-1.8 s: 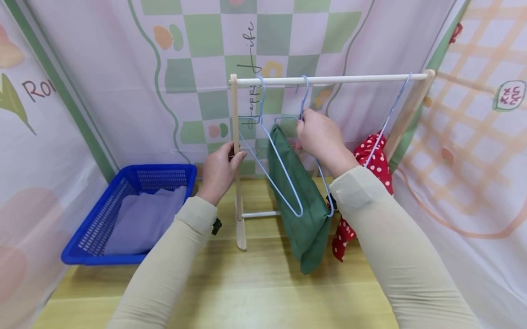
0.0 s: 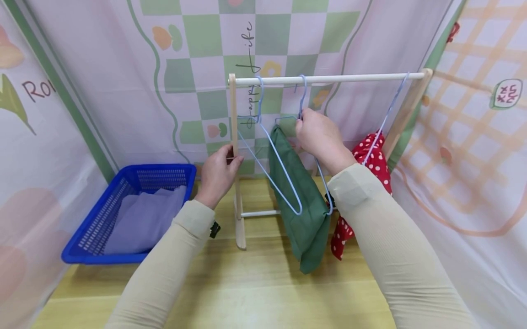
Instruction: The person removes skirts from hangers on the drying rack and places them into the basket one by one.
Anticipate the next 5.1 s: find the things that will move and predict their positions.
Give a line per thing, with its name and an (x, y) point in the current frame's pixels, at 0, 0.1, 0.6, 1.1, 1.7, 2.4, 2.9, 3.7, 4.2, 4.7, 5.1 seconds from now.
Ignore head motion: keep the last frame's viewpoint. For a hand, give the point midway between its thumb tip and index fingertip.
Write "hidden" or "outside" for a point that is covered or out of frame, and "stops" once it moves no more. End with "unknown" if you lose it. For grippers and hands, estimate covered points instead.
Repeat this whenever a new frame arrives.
green skirt: (301, 202) (301, 202) (301, 202) (301, 202) (301, 202) (301, 202) (301, 202) (296, 199) (293, 198) stops
left hand: (251, 152) (251, 152) (250, 153) (246, 157) (263, 186) (284, 204) (289, 205) (285, 204) (274, 195) stops

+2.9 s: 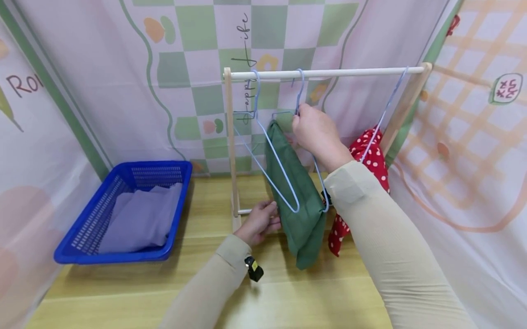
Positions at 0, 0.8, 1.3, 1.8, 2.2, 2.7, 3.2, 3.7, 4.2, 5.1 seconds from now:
green skirt: (298, 198) (293, 196) (291, 195) (289, 195) (287, 195) (285, 195) (283, 195) (283, 195) (284, 197) (285, 202)
left hand: (286, 202) (283, 201) (271, 192) (274, 189) (271, 189) (269, 191) (266, 192) (264, 194) (269, 197) (271, 198)

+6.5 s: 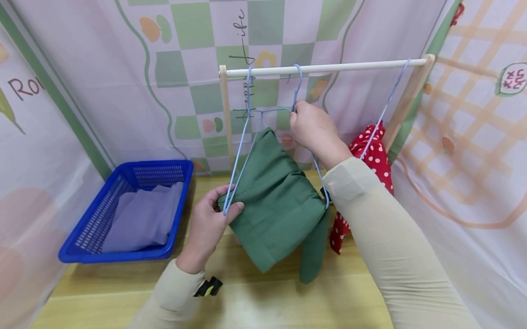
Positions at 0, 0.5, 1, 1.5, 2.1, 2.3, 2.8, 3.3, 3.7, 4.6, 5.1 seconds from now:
green skirt: (277, 202) (276, 202) (273, 203) (271, 203) (269, 204) (268, 204) stops
left hand: (250, 195) (247, 197) (244, 199) (240, 200) (236, 201) (235, 201) (233, 203) (232, 204) (230, 203) (224, 205) (228, 209)

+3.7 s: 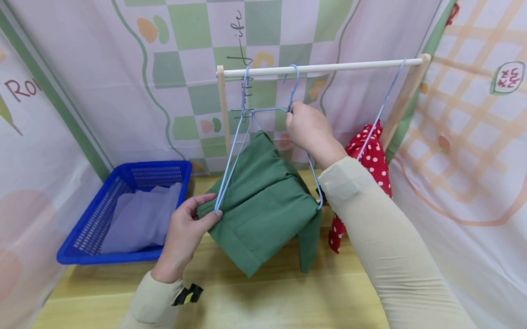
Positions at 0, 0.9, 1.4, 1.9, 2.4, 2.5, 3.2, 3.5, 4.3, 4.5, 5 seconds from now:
green skirt: (264, 204) (261, 203) (263, 205) (262, 207) (258, 207) (256, 207) (250, 203) (247, 201) (239, 200) (235, 201) (209, 226)
left hand: (228, 204) (222, 205) (226, 209) (227, 216) (220, 218) (218, 220) (204, 222) (195, 221) (170, 214) (164, 212) (145, 204)

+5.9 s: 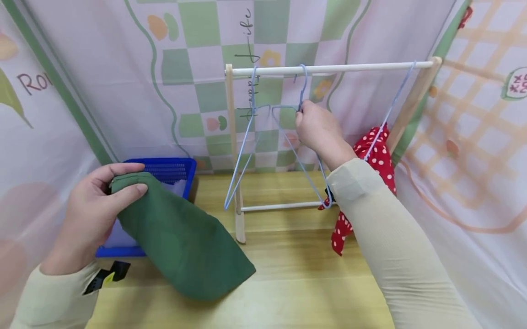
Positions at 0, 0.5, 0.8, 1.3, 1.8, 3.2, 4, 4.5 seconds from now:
green skirt: (181, 240) (181, 233) (179, 233) (175, 232) (180, 234) (178, 230) (172, 229) (155, 229)
left hand: (156, 176) (159, 169) (161, 169) (164, 171) (167, 172) (158, 151) (152, 137) (147, 126)

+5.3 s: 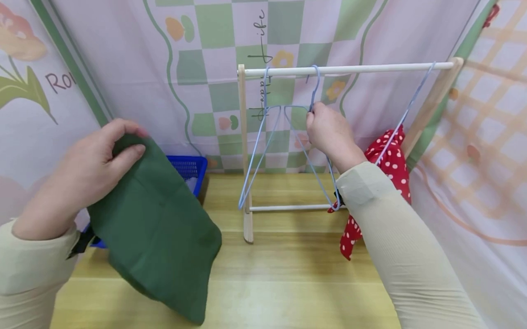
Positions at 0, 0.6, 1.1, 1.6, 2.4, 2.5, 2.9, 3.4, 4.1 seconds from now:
green skirt: (157, 228) (157, 203) (161, 189) (159, 183) (143, 151) (136, 142) (132, 136) (139, 125) (154, 122)
left hand: (156, 138) (153, 136) (139, 124) (118, 112) (85, 67) (77, 53) (79, 45) (89, 50) (110, 55)

